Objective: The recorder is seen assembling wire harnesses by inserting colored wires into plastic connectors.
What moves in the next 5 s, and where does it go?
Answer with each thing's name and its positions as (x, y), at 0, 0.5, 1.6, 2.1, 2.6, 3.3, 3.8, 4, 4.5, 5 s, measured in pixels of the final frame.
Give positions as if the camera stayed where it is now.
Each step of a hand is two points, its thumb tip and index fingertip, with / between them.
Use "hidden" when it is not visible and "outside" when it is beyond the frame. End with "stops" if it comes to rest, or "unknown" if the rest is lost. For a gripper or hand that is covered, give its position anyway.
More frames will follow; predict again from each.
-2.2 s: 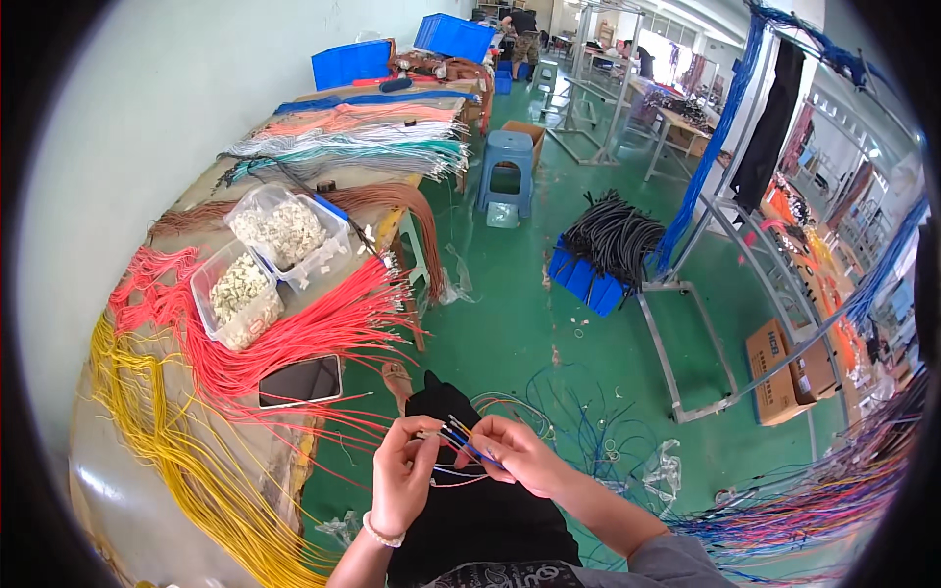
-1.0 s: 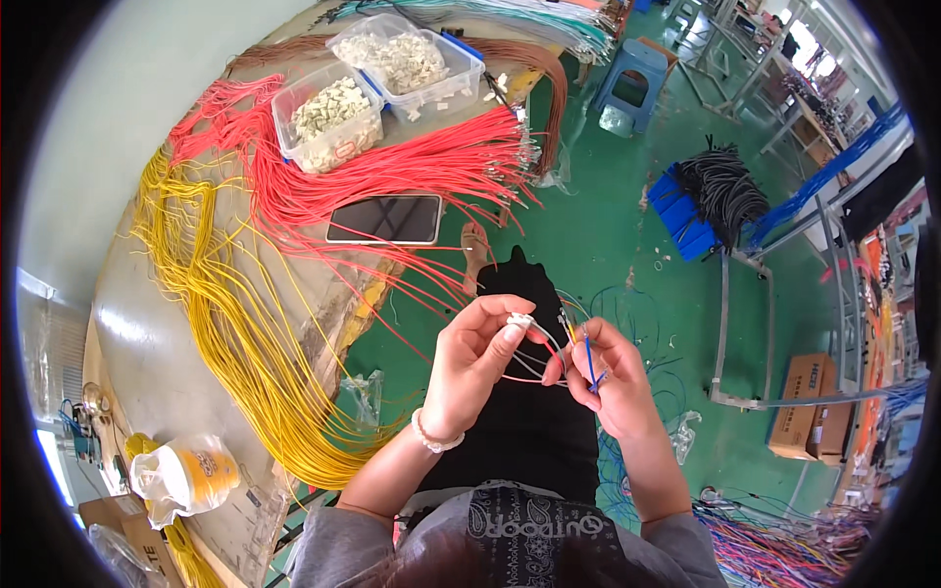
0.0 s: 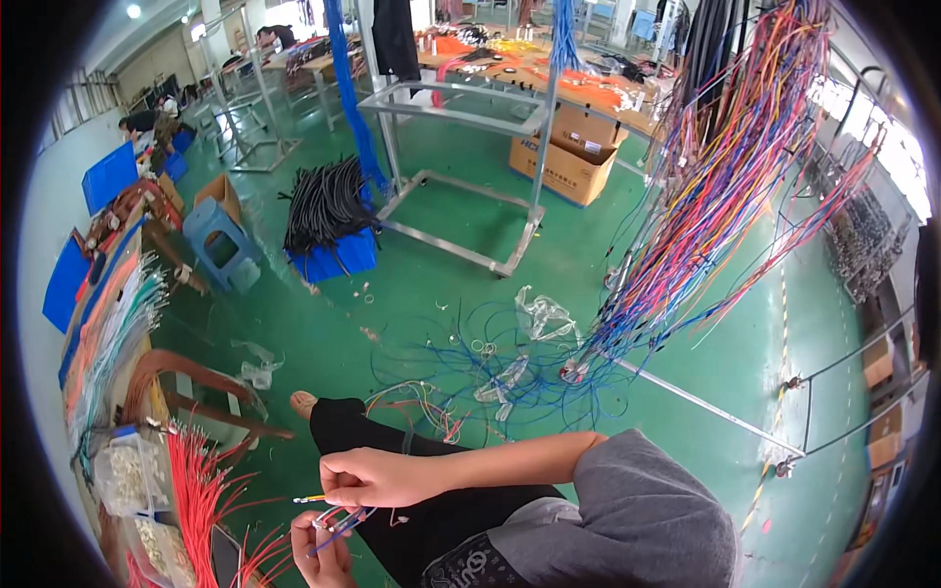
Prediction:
multicolored wire harness with white connectors: (341, 520) (354, 472) (337, 270) (336, 246) (377, 324) hidden hidden hidden (347, 268) (296, 321)
small blue screwdriver: hidden hidden hidden hidden hidden (634, 106) (642, 112) (645, 108) (505, 145) (308, 282)
left hand: (320, 527)/(324, 512) (324, 464)/(346, 468) (337, 272)/(347, 279) (347, 255)/(357, 252) (357, 303)/(362, 308) (425, 284)/(423, 287) (420, 296)/(416, 297) (400, 300)/(396, 300) (341, 261)/(346, 265) (297, 324)/(289, 319)
right hand: (331, 500)/(343, 495) (347, 446)/(357, 441) (345, 260)/(348, 260) (338, 228)/(343, 226) (612, 132)/(619, 129) (640, 119)/(648, 114) (640, 116)/(645, 121) (642, 104)/(646, 109) (520, 129)/(522, 134) (304, 312)/(303, 310)

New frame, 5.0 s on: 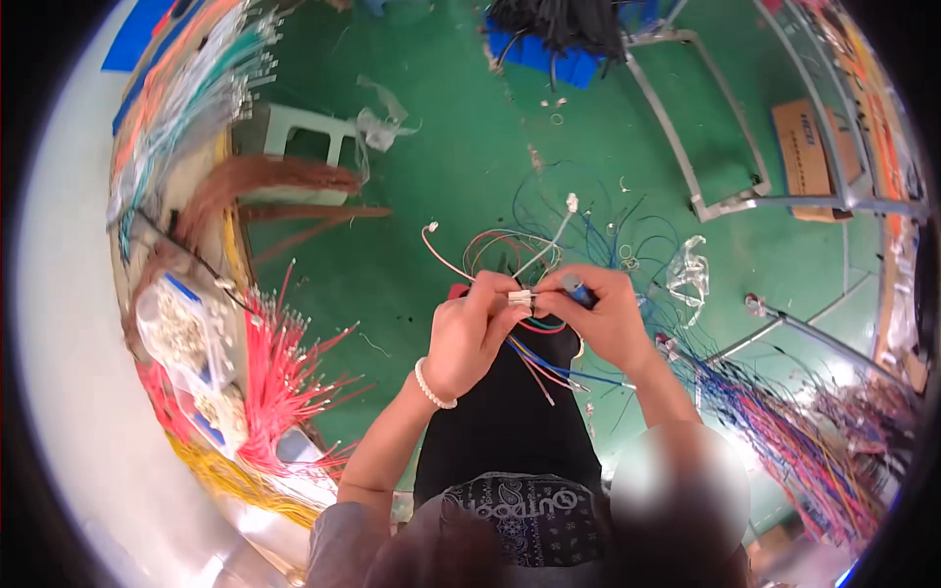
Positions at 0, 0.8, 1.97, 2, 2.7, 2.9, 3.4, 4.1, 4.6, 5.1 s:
multicolored wire harness with white connectors: (520, 306) (460, 489) (387, 532) (387, 531) (391, 549) (393, 552) (398, 552) (409, 550) (407, 534) (402, 529)
small blue screwdriver: (578, 291) (507, 495) (414, 539) (413, 538) (398, 548) (398, 552) (399, 554) (417, 543) (440, 547) (446, 558)
left hand: (521, 309)/(511, 291) (485, 501)/(484, 496) (413, 545)/(388, 547) (413, 544)/(388, 547) (381, 551)/(381, 537) (376, 547)/(381, 537) (377, 539)/(387, 535) (386, 552)/(392, 533) (429, 552)/(416, 542) (428, 543)/(413, 541)
right hand: (541, 304)/(538, 291) (483, 492)/(483, 484) (403, 537)/(401, 532) (402, 537)/(401, 531) (388, 557)/(400, 542) (387, 561)/(395, 543) (394, 560)/(393, 550) (411, 546)/(416, 540) (427, 535)/(418, 540) outside/(413, 566)

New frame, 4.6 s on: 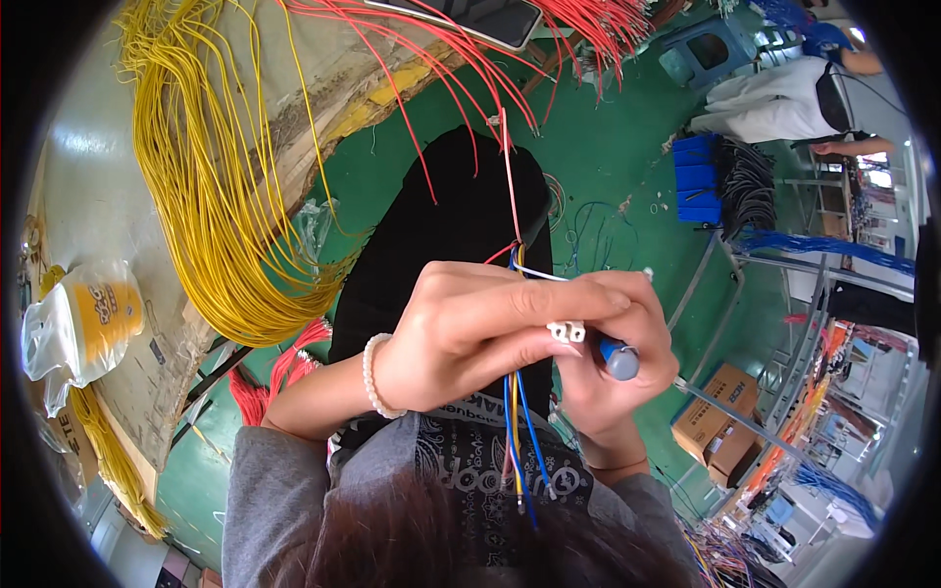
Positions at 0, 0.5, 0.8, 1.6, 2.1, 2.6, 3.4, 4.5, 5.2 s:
multicolored wire harness with white connectors: (519, 279) (506, 261) (504, 259) (500, 262) (497, 264) (499, 261) (519, 256) (511, 313) (510, 315)
small blue screwdriver: (615, 356) (765, 331) (735, 326) (707, 344) (699, 352) (738, 355) (621, 260) (639, 306) (645, 316)
left hand: (567, 355)/(593, 304) (554, 335)/(579, 300) (547, 335)/(570, 301) unknown
right hand: (546, 321)/(573, 307) (832, 349)/(757, 312) (721, 367)/(743, 290) (630, 428)/(707, 301) (622, 432)/(692, 305) (671, 412)/(724, 319) (554, 361)/(553, 310) (549, 328)/(574, 311) (552, 334)/(580, 316)

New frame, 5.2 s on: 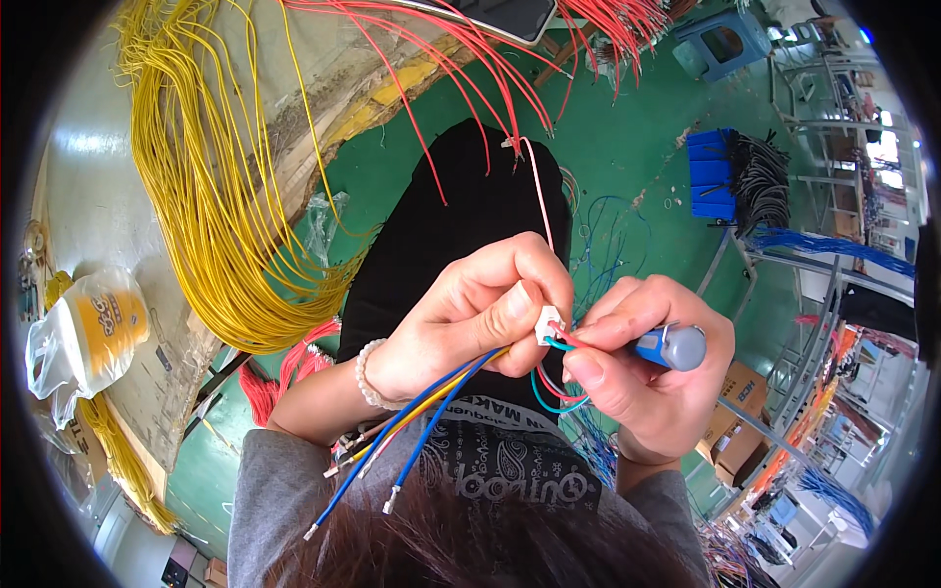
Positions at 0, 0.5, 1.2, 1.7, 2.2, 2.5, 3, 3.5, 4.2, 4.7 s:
multicolored wire harness with white connectors: (523, 341) (521, 339) (523, 339) (524, 331) (523, 327) (531, 284) stops
small blue screwdriver: (665, 347) (662, 337) (663, 330) (667, 329) (553, 409) (632, 394) (734, 332) (744, 331) (724, 356) (721, 366)
left hand: (535, 294)/(549, 314) (534, 289)/(544, 311) (533, 279)/(554, 313) (548, 284)/(555, 276) (563, 309)/(572, 294) (557, 337)/(585, 301) (552, 357)/(597, 318) (557, 354)/(596, 315) stops
right hand: (566, 365)/(597, 343) (568, 358)/(594, 334) (573, 348)/(597, 333) (576, 334)/(604, 321) (585, 337)/(583, 334) (556, 400)/(600, 344) (785, 340)/(674, 317) (767, 359)/(711, 294) (681, 418)/(717, 316) (651, 448)/(701, 341)

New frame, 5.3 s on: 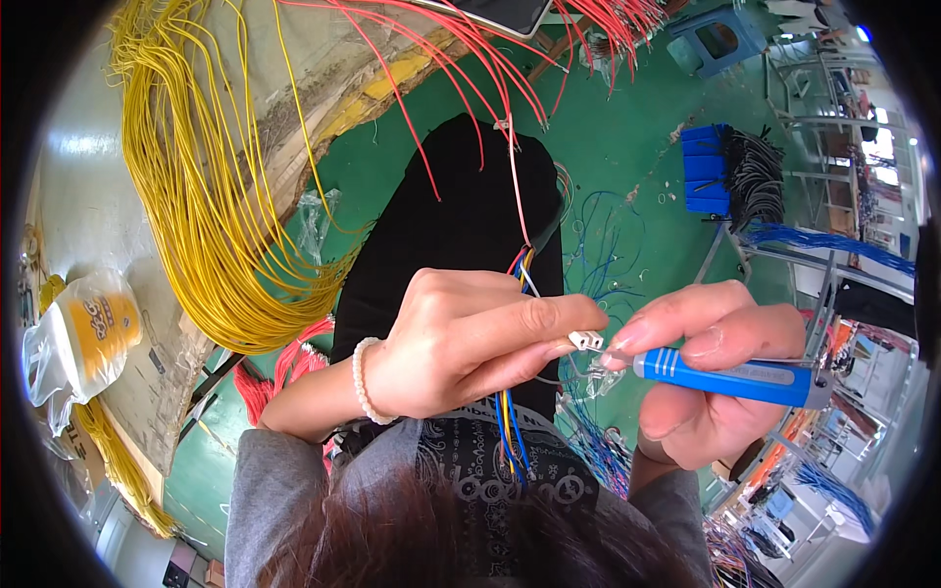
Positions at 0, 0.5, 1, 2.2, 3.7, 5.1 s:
multicolored wire harness with white connectors: (523, 280) (518, 280) (510, 344) (516, 337) (523, 346) (528, 360)
small blue screwdriver: (723, 376) (709, 390) (697, 242) (695, 252) (695, 256) (637, 232)
right hand: (639, 443)/(696, 347) (607, 444)/(676, 350) (686, 242)/(676, 223) (679, 244)/(666, 235) (697, 250)/(666, 243) (663, 203)/(613, 236)

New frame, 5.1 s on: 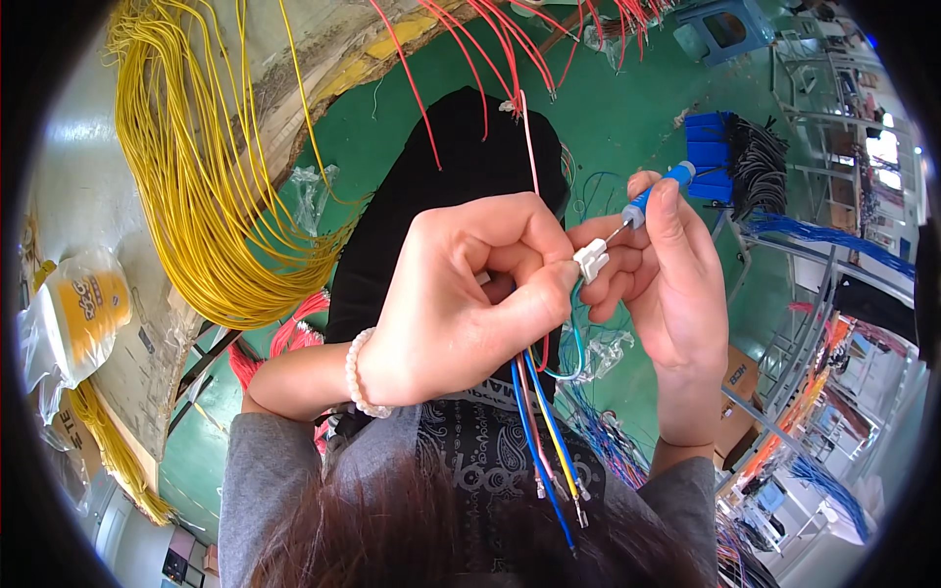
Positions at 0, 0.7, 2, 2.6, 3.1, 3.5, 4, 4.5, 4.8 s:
multicolored wire harness with white connectors: (538, 331) (550, 302) (557, 301) (620, 213) (727, 232) (729, 249) (725, 246) (716, 268) (720, 290)
small blue screwdriver: (654, 198) (740, 243) (740, 250) (791, 167) hidden hidden hidden hidden hidden
left hand: (571, 270)/(556, 285) (565, 293)/(569, 289) (562, 306)/(569, 301) (639, 148)/(638, 156) (776, 165)/(768, 173) (780, 188)/(774, 193) (770, 196)/(766, 201) (763, 215)/(757, 224) (767, 246)/(761, 253)
right hand: (683, 169)/(628, 203) (737, 238)/(697, 224) (704, 249)/(700, 230) (798, 151)/(778, 143) unknown

